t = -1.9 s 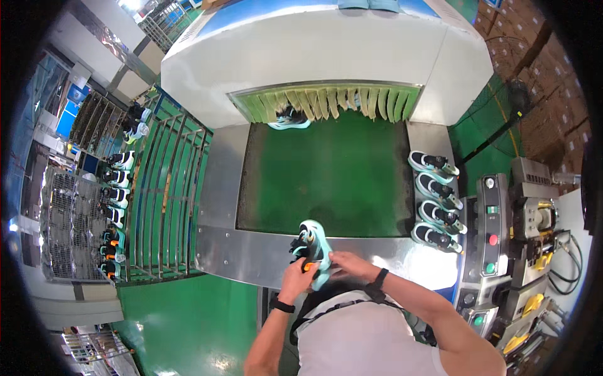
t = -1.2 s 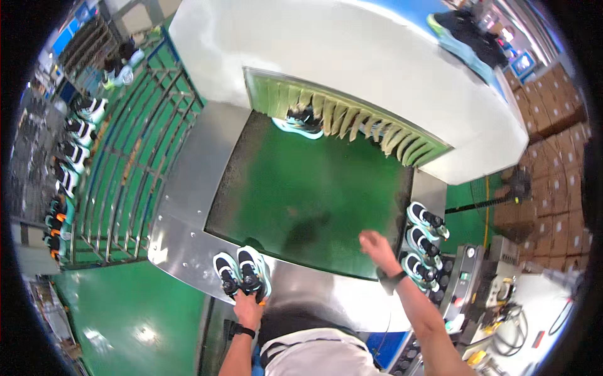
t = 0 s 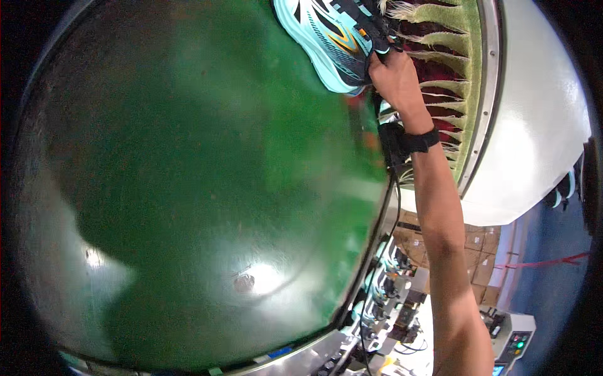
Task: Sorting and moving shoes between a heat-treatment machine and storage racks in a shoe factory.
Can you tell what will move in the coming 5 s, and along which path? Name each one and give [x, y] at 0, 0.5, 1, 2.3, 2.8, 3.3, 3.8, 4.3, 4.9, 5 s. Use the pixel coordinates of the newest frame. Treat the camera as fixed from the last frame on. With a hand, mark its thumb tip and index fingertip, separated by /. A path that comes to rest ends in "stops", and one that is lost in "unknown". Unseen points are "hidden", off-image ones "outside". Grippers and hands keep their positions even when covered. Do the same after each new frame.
pair of black and mint sneakers: [332, 39] [330, 43] [322, 39] [281, 314] outside hidden hidden hidden outside outside
right hand: [366, 52]/[370, 45] [364, 53]/[370, 61] [363, 61]/[368, 63] [303, 354]/[307, 347] outside unknown

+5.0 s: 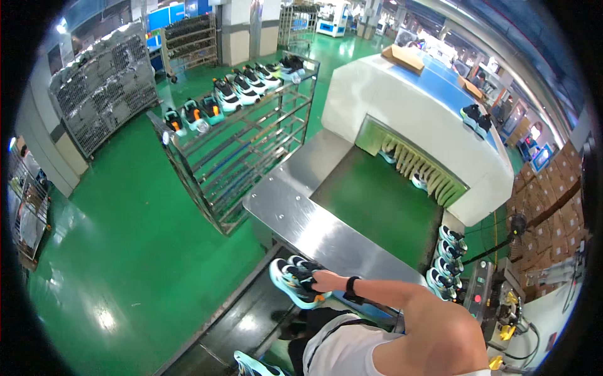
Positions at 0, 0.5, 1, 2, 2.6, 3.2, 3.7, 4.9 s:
pair of black and mint sneakers: [258, 366] [197, 371] [153, 348] [118, 366] hidden hidden hidden hidden
pair of black and mint sneakers: [299, 280] [263, 263] [217, 268] [116, 267] [74, 336] hidden hidden hidden
left hand: outside outside [162, 348]/[172, 353] [114, 358]/[120, 359] unknown
right hand: [311, 286]/[315, 283] [260, 275]/[267, 274] [197, 268]/[198, 267] [99, 261]/[101, 262] unknown

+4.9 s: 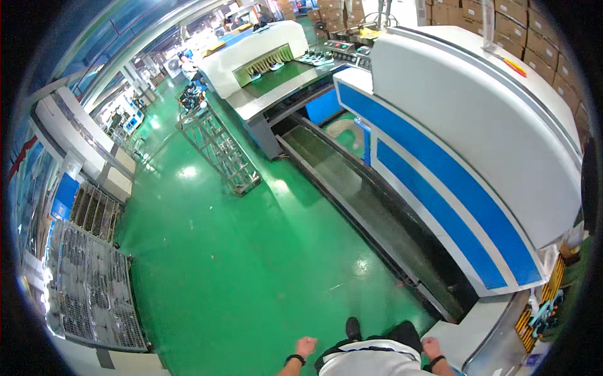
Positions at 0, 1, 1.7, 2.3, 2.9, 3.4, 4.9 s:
left hand: [315, 337]/[314, 342] [281, 156]/[286, 156] [265, 120]/[269, 119] [272, 103]/[275, 102] [251, 69]/[254, 69] [290, 52]/[292, 52] [293, 37]/[293, 37]
right hand: [422, 341]/[421, 346] [240, 139]/[243, 144] [239, 98]/[239, 100] [244, 87]/[246, 90] [258, 74]/[258, 77] [281, 59]/[276, 63] [295, 41]/[292, 46]

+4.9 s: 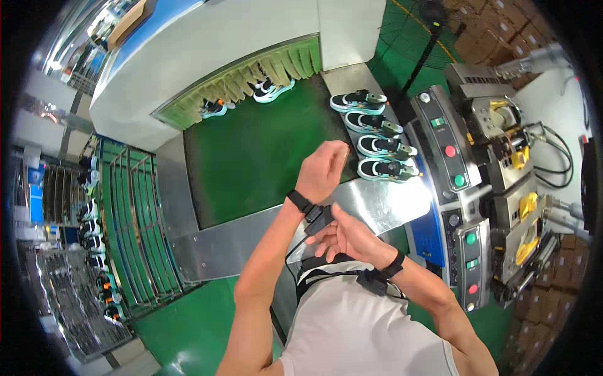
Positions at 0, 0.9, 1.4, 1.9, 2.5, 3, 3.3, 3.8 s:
left hand: [343, 153]/[342, 148] [289, 223]/[286, 224] [280, 187]/[279, 185] [278, 134]/[279, 131] [299, 212]/[298, 209] [283, 223]/[281, 222] [265, 237]/[265, 238] [270, 221]/[271, 220]
right hand: [334, 204]/[312, 227] [389, 206]/[387, 209] [343, 208]/[344, 210] [329, 185]/[333, 184] [368, 185]/[370, 182] [303, 94]/[301, 88] [286, 83]/[287, 76] [291, 84]/[290, 77]

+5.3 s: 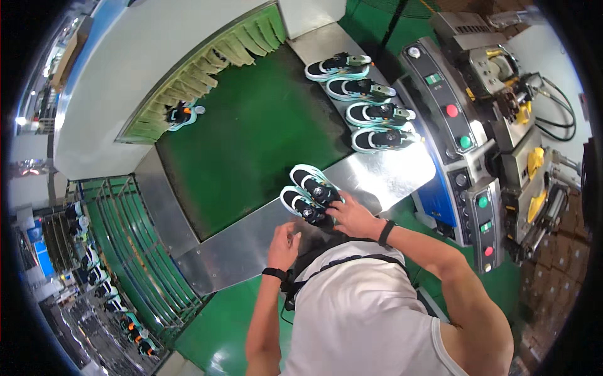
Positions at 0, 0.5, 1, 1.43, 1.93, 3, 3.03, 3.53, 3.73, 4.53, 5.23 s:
pair of black and mint sneakers: [310, 194] [309, 192] [306, 177] [302, 177] [296, 185] [297, 212] [296, 212] [295, 221] [292, 222] [296, 219] [302, 238]
left hand: [297, 236]/[291, 225] [291, 246]/[283, 238] [295, 222]/[277, 199] [290, 229]/[271, 198] [294, 240]/[270, 206] [262, 229]/[248, 203] [263, 230]/[247, 204] [237, 232]/[247, 212] [229, 234]/[242, 231] [255, 211]/[248, 193] [274, 247]/[246, 224]
right hand: [339, 224]/[329, 212] [330, 211]/[322, 208] [328, 216]/[319, 200] [327, 226]/[319, 211] [333, 230]/[315, 225] [353, 232]/[344, 230] [353, 232]/[344, 229] [351, 236]/[343, 233] [344, 237]/[337, 236] [346, 228]/[340, 228] [353, 242]/[344, 245]

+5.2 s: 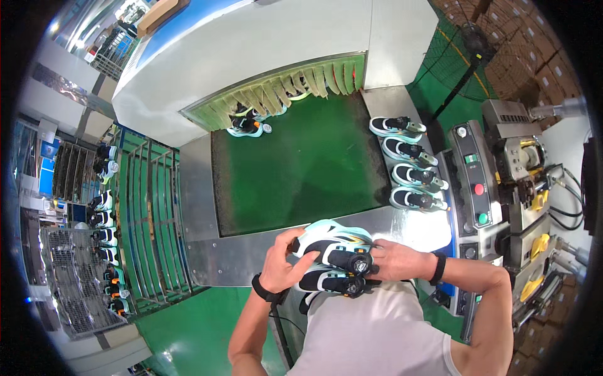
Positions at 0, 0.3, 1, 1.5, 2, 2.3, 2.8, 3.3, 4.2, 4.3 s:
pair of black and mint sneakers: [334, 258] [335, 259] [334, 263] [336, 265] [315, 223] [298, 239] [297, 242] [298, 277] outside outside
left hand: [314, 255]/[299, 229] [312, 255]/[301, 237] [306, 251]/[303, 239] [303, 248]/[302, 242] [286, 273]/[277, 264] [315, 273]/[307, 262] [317, 269]/[314, 253] [317, 312]/[313, 299] outside outside
right hand: [373, 273]/[365, 274] [372, 277]/[366, 275] [374, 277]/[366, 279] [370, 282]/[367, 282] [330, 248]/[326, 244] [324, 267]/[310, 260] [325, 250]/[318, 236] [287, 244]/[278, 246] [287, 346]/[289, 342] [290, 348]/[292, 343]

